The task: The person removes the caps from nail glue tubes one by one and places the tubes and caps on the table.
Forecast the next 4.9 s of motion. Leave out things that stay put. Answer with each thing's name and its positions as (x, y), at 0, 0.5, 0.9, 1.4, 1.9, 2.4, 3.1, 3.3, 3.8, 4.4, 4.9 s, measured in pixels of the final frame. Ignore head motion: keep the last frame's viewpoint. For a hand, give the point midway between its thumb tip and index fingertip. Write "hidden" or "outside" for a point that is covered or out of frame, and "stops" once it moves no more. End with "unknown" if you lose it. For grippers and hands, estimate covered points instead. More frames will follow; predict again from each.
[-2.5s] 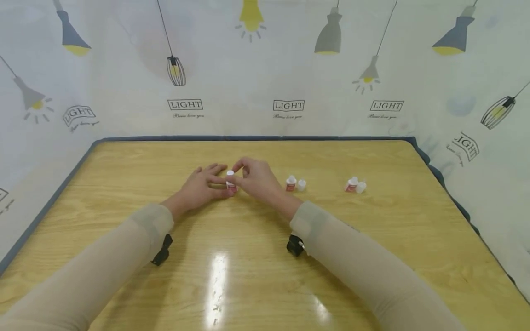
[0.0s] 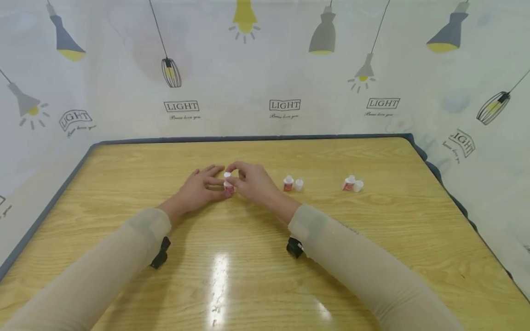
white nail glue cap with brush: (228, 177) (227, 176) (227, 176) (227, 176) (227, 176) (227, 177) (231, 170) (231, 171) (233, 168) (236, 165) (235, 164)
right hand: (229, 176) (228, 176) (229, 175) (229, 176) (230, 175) (228, 176) (232, 171) (231, 172) (232, 168) (237, 165) (236, 165)

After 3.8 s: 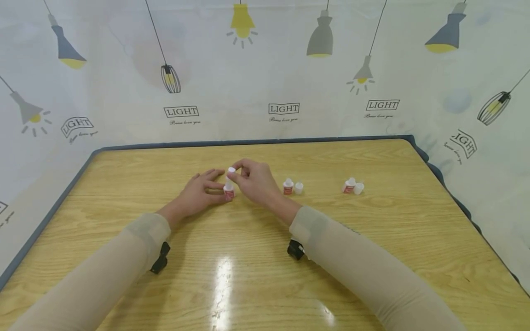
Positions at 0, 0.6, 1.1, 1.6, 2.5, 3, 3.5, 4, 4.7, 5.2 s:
white nail glue cap with brush: (232, 172) (235, 168) (234, 168) (239, 166) (262, 183) (257, 183) (248, 186) (244, 189) (238, 190) (238, 189)
right hand: (232, 172) (236, 168) (235, 168) (241, 167) (266, 187) (256, 184) (247, 188) (244, 191) stops

